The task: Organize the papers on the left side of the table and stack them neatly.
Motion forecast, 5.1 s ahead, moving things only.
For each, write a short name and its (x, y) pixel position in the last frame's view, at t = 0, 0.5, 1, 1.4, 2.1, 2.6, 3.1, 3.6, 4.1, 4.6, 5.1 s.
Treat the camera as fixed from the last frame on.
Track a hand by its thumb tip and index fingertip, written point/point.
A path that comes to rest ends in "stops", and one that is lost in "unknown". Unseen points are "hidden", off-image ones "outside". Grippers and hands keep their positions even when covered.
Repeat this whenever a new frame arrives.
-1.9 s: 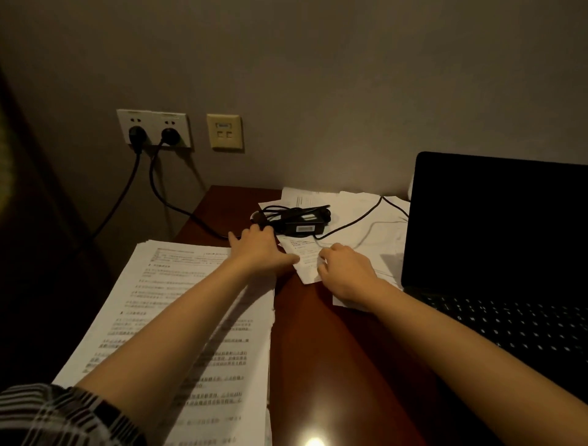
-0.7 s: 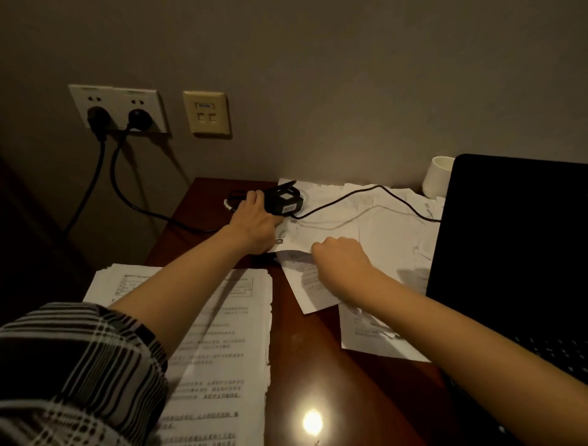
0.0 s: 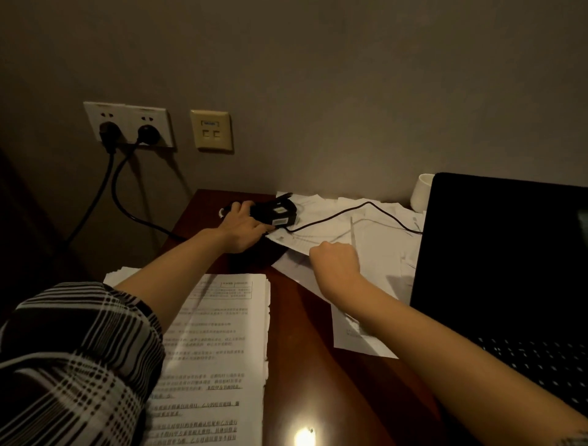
black power adapter with bundled cable: (265, 213) (258, 219) (247, 228) stops
sheaf of papers with logo letterhead: (317, 230) (314, 222) (238, 203) (240, 323) (236, 335) (200, 239) (140, 263) (132, 429) (143, 436) (149, 416) (149, 416)
left hand: (267, 225)/(273, 225) (235, 156)/(232, 170) (227, 205)/(219, 184) (172, 311)/(162, 296) (188, 313)/(181, 305) (114, 248)/(103, 219) (48, 313)/(53, 284) (38, 411)/(7, 347) (48, 433)/(51, 392) (131, 360)/(118, 310) (286, 299)/(264, 249)
right hand: (328, 259)/(318, 257) (356, 216)/(352, 220) (287, 265)/(283, 255) (231, 325)/(240, 286) (287, 322)/(295, 321) (280, 251)/(272, 243) (239, 290)/(225, 295) (200, 411)/(226, 337) (220, 405)/(244, 351) (261, 350)/(263, 323) (341, 318)/(360, 285)

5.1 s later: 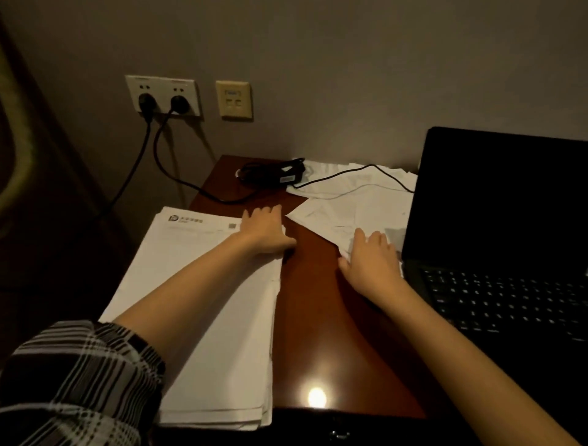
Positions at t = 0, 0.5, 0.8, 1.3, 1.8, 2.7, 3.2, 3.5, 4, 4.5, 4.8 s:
sheaf of papers with printed paragraphs: (358, 219) (358, 220) (358, 202) (330, 208) (343, 192) (354, 134) (368, 173) (381, 155) (355, 183) (363, 177) (376, 175)
left hand: (297, 240)/(280, 200) (303, 219)/(297, 199) (291, 200)/(286, 185) (285, 189)/(239, 160) (301, 172)/(297, 157) (305, 134)/(271, 86) (317, 174)/(302, 151) (319, 168)/(318, 144) (325, 174)/(321, 158) (341, 196)/(333, 183) (342, 186)/(342, 176)
right hand: (343, 255)/(361, 230) (361, 288)/(354, 269) (351, 250)/(349, 237) (314, 172)/(338, 181) (377, 140)/(396, 132) (408, 174)/(407, 164) (436, 180)/(423, 176) (463, 174)/(444, 175) (405, 188)/(414, 171) (437, 178)/(422, 195) (423, 200)/(419, 193)

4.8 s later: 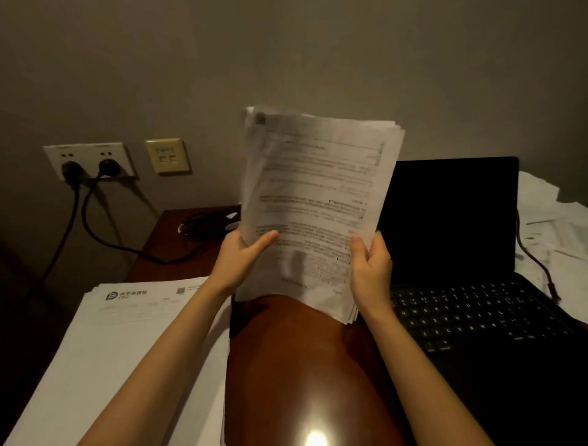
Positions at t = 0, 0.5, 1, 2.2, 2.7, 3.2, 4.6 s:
sheaf of papers with printed paragraphs: (314, 211) (293, 205) (156, 345) (155, 387) stops
sheaf of papers with printed tables: (279, 219) (279, 219) (279, 219) (279, 219) (279, 219) (278, 215) (210, 194)
left hand: (277, 232)/(276, 222) (241, 247)/(244, 241) (33, 376)/(42, 379) (218, 291)/(207, 292) (247, 267)/(251, 265) (236, 260)/(244, 257) (228, 233)/(210, 205)
right hand: (355, 233)/(349, 227) (337, 231)/(332, 224) (196, 353)/(194, 360) (278, 323)/(290, 324) (295, 293)/(289, 283) (263, 233)/(256, 224) (241, 196)/(230, 184)

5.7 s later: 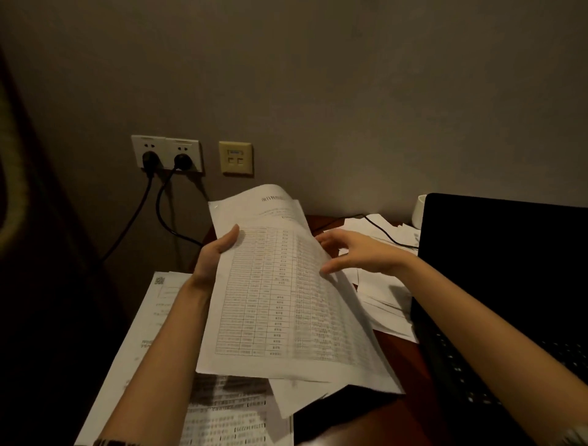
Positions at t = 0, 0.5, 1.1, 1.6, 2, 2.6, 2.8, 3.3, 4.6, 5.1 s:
sheaf of papers with printed tables: (285, 294) (298, 285) (292, 280) (270, 194) (229, 245) (186, 434) (185, 439) (191, 432) (224, 340) (224, 340)
sheaf of blank wrinkled papers: (386, 285) (386, 285) (386, 285) (386, 285) (386, 285) (386, 285) (386, 285) (386, 285) (377, 263) (383, 268)
left hand: (248, 230)/(275, 234) (229, 221)/(266, 224) (269, 248)/(273, 234) (200, 161)/(198, 148) (182, 245)/(179, 229) (151, 350)/(138, 304) (154, 342)/(130, 299) (159, 349)/(141, 298) (325, 268)/(325, 268) (323, 270)/(323, 269)
right hand: (317, 270)/(310, 245) (339, 252)/(337, 257) (326, 258)/(317, 265) (308, 218)/(315, 200) (280, 255)/(277, 242) (246, 385)/(253, 335) (241, 393)/(266, 335) (267, 350)/(277, 317) (362, 273)/(363, 266) (372, 315)/(357, 261)

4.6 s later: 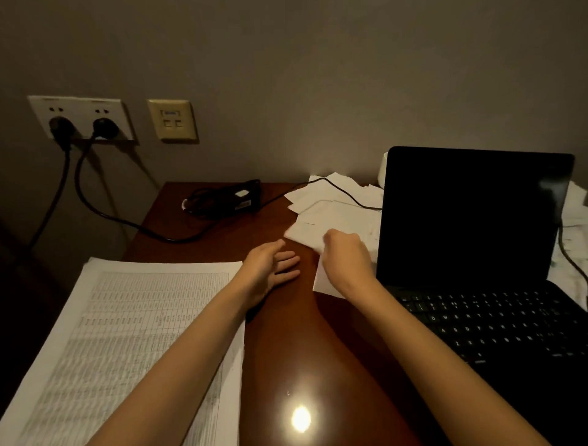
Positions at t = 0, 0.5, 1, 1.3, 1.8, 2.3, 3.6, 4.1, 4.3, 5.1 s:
sheaf of blank wrinkled papers: (340, 230) (347, 234) (343, 229) (345, 225) (309, 262) (303, 249) (318, 150) (326, 165) (324, 173) (339, 184)
left hand: (283, 241)/(284, 241) (280, 244)/(282, 242) (281, 247)/(284, 244) (279, 244)/(287, 246) (264, 221)/(288, 231) (267, 256)/(265, 232) (247, 200)/(231, 177) (216, 176)/(218, 183) (203, 162)/(202, 165) (291, 191)/(274, 152)
right hand: (324, 243)/(326, 235) (336, 286)/(317, 230) (353, 276)/(342, 251) (356, 266)/(353, 265) (265, 218)/(274, 230) (310, 296)/(293, 263) (413, 160)/(416, 161) (419, 136)/(422, 129) (413, 152)/(417, 143) (441, 156)/(430, 159)

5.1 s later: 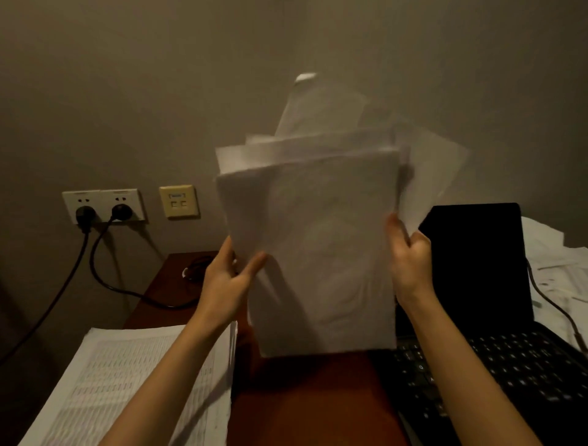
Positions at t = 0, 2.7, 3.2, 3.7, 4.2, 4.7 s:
sheaf of blank wrinkled papers: (320, 244) (317, 300) (319, 253) (329, 266) (277, 301) outside
left hand: (268, 251)/(253, 222) (287, 296)/(287, 302) (279, 279)/(271, 266) (274, 277)/(272, 261) (220, 297)/(221, 295) outside/(7, 441)
right hand: (389, 214)/(381, 217) (358, 301)/(355, 294) (346, 290)/(363, 265) (364, 293)/(375, 275) (322, 288)/(322, 270) outside/(192, 400)

